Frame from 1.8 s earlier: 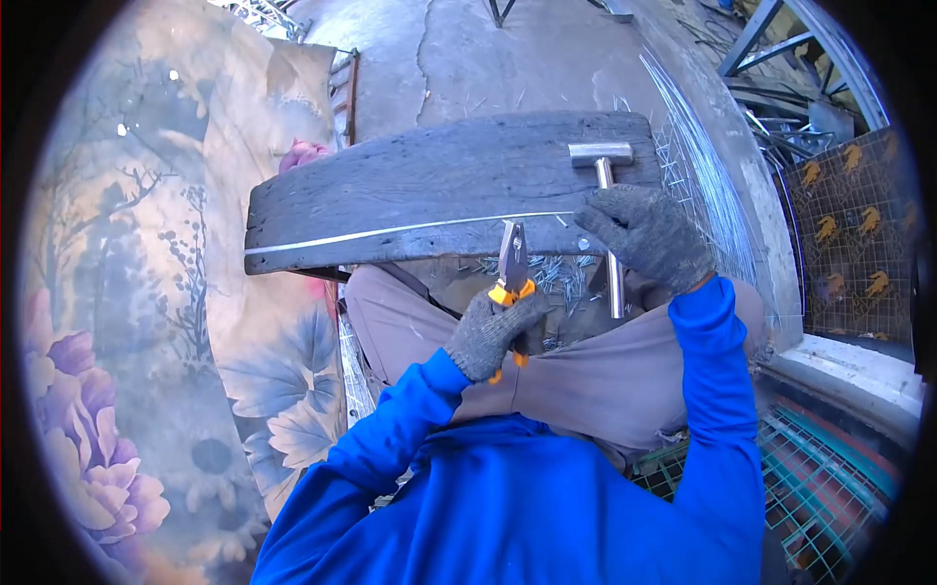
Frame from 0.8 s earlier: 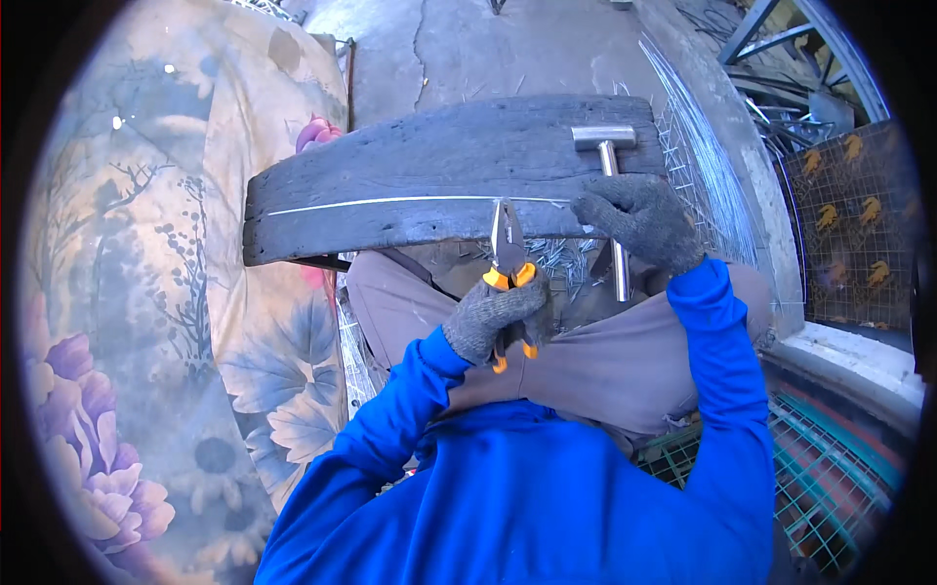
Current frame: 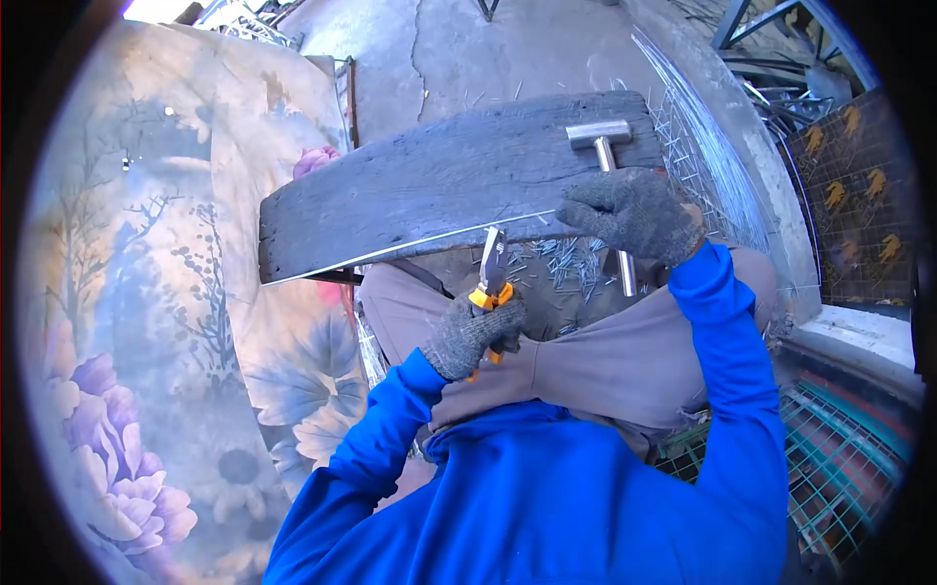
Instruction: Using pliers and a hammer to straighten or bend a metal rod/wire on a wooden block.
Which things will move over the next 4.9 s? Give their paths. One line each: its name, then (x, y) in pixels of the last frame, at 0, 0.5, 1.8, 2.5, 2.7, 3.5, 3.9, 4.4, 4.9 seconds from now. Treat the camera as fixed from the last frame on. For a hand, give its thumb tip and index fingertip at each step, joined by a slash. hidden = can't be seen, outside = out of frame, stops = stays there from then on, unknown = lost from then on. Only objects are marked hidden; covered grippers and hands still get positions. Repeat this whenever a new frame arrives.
pliers with orange and black handles: (490, 294) (517, 309) (539, 275) (542, 278) (540, 278) (543, 289) (531, 285) (559, 315) (556, 293)
long thin metal wire: (468, 230) (469, 187) (494, 204) (501, 215) (490, 210) (488, 229) (486, 236) (496, 181) (482, 215)
left hand: (521, 316)/(508, 321) (547, 342)/(553, 331) (565, 299)/(572, 289) (567, 291)/(562, 297) (575, 309)/(565, 311) (571, 319)/(575, 314) (564, 308)/(556, 300) (576, 336)/(585, 326) (574, 317)/(586, 289)
right hand: (571, 216)/(573, 200) (575, 196)/(580, 192) (572, 208)/(570, 189) (579, 212)/(574, 201) (578, 213)/(572, 206) (574, 224)/(567, 216) (576, 225)/(571, 206) (591, 176)/(579, 188) (587, 191)/(567, 163)

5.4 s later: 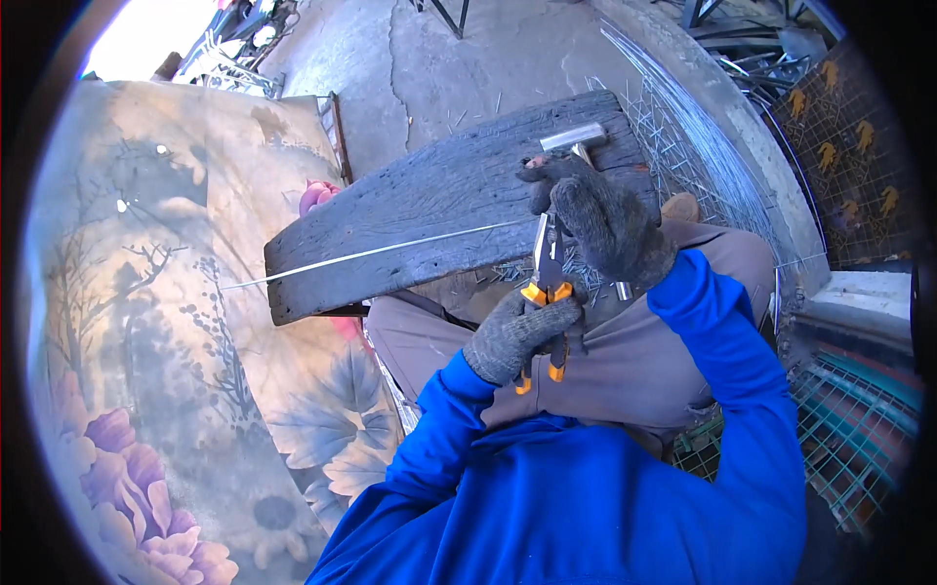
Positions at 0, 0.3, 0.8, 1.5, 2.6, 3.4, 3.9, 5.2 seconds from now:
pliers with orange and black handles: (546, 291) (540, 296) (541, 286) (529, 283) (523, 279) (528, 301) stops
long thin metal wire: (461, 233) (492, 265) (501, 237) (491, 214) (486, 206) (483, 236) (487, 237) (483, 252)
left hand: (571, 315)/(583, 299) (567, 315)/(570, 309) (561, 304)/(571, 299) (546, 297)/(558, 286) (542, 299)/(549, 283) (565, 321)/(561, 325) stops
right hand: (561, 198)/(537, 181) (607, 127)/(548, 133) (651, 114)/(584, 113) (557, 212)/(552, 196) (554, 208)/(545, 192) (545, 228)/(540, 215) (555, 235)/(547, 219) (556, 243)/(551, 227)

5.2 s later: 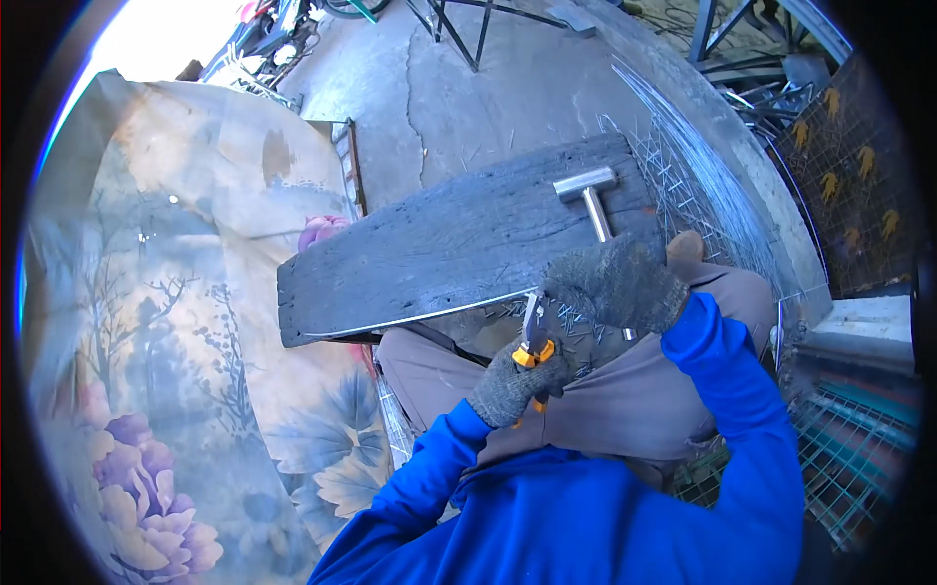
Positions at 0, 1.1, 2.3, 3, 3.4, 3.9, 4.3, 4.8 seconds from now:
pliers with orange and black handles: (531, 351) (533, 347) (471, 318) (443, 340) (453, 346) (448, 330) (455, 328) (422, 370)
long thin metal wire: (490, 301) (570, 172) (509, 250) (518, 242) (517, 245) (532, 242) (538, 244) (500, 292)
left hand: (562, 363)/(557, 367) (546, 367)/(546, 345) (483, 331)/(497, 301) (450, 332)/(472, 310) (491, 372)/(499, 325) (482, 353)/(494, 312) (483, 354)/(496, 320) (468, 380)/(467, 377)
right hand: (558, 295)/(554, 279) (581, 212)/(569, 191) (543, 298)/(511, 267) (561, 245)/(544, 235) (556, 260)/(539, 239) (561, 251)/(555, 233) (564, 248)/(564, 235) (511, 295)/(523, 281)

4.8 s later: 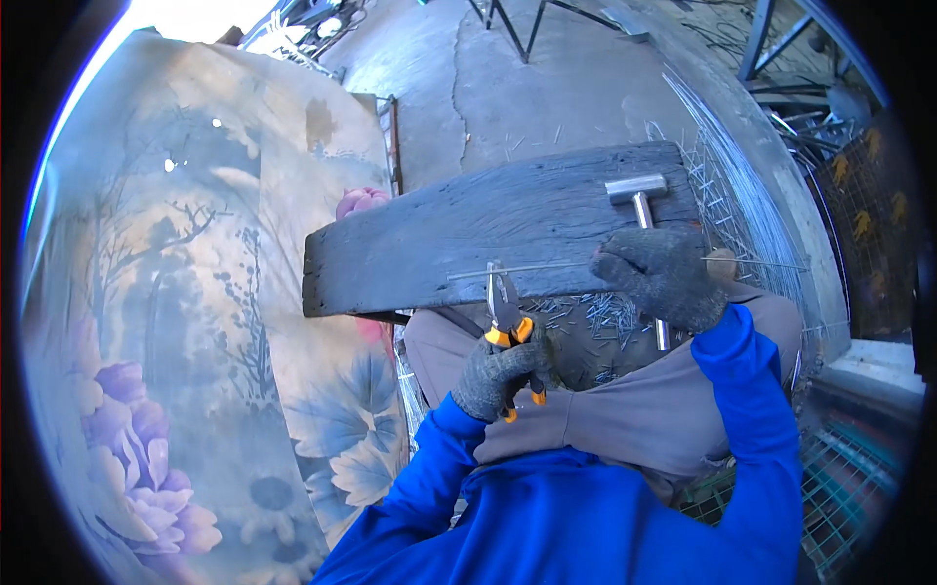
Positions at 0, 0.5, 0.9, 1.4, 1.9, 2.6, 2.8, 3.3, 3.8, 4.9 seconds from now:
pliers with orange and black handles: (508, 332) (528, 327) (534, 323) (554, 339) (552, 339) (517, 351) (501, 344) (417, 229) (414, 236) (414, 236)
long thin metal wire: (589, 263) (602, 269) (610, 266) (615, 271) (606, 271) (623, 184) (622, 182) (609, 217) (607, 234) (518, 262)
left hand: (540, 354)/(537, 352) (555, 351)/(553, 350) (556, 346)/(560, 340) (582, 365)/(574, 362) (578, 366)/(574, 360) (525, 374)/(526, 350) (507, 370)/(511, 342) (426, 266)/(404, 233) (486, 288)/(501, 279) (450, 369)/(451, 364)
right hand: (603, 266)/(610, 256) (590, 278)/(596, 272) (606, 270)/(615, 263) (612, 271)/(609, 266) (602, 278)/(611, 273) (641, 200)/(638, 201) (643, 205)/(642, 204) (623, 230)/(620, 207) (560, 300)/(548, 291) (660, 243)/(668, 249)

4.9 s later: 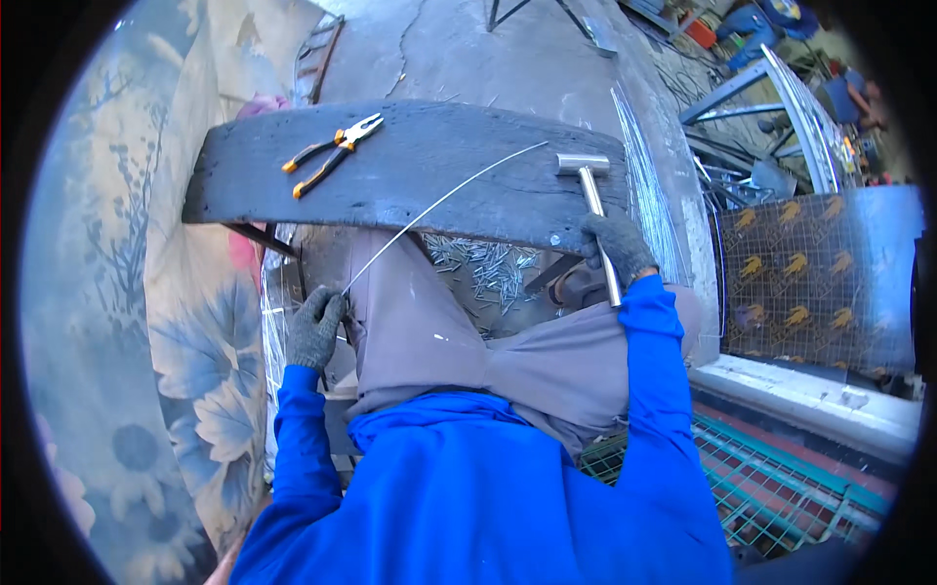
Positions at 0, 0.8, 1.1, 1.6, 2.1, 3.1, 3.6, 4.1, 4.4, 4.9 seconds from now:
steel hammer: (593, 200) (580, 222) (577, 225) (579, 214) (573, 144) (565, 158) (588, 161) (566, 165) (535, 197) (549, 184)
long thin metal wire: (436, 203) (437, 226) (443, 229) (452, 225) (452, 229) (444, 234) (451, 234) stops
left hand: (341, 303)/(341, 299) (362, 303)/(364, 304) (366, 306)/(368, 305) (371, 307)/(368, 305) (370, 310)/(370, 309) (369, 312)/(364, 310) (370, 313)/(367, 313) (370, 317)/(366, 318) stops
right hand: (583, 220)/(586, 228) (590, 233)/(577, 247) (570, 238)/(555, 244) (575, 217)/(569, 228) (558, 165)/(579, 159) (548, 186)/(570, 178) (568, 191)/(581, 188) (551, 191)/(566, 193) (538, 249)/(538, 215) (537, 235)/(549, 204)

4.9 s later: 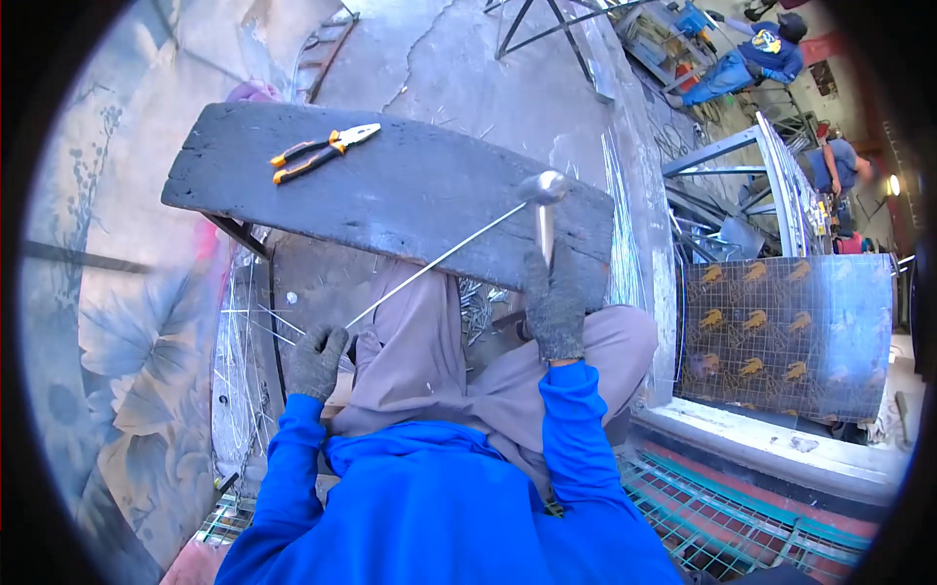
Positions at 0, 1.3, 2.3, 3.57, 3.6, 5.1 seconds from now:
steel hammer: (545, 228) (568, 207) (532, 239) (533, 219) (526, 218) (532, 235)
long thin metal wire: (439, 260) (441, 265) (448, 255) (448, 247) (449, 245) (476, 237)
left hand: (343, 335)/(339, 336) (346, 336)/(342, 336) (374, 308)/(369, 309) (374, 309)/(370, 314) (374, 307)/(370, 312) (408, 288)/(400, 294)
right hand: (526, 277)/(542, 248) (556, 232)/(574, 223) (532, 264)/(530, 273) (523, 252)/(528, 228) (523, 250)/(529, 227) (519, 290)/(527, 254)

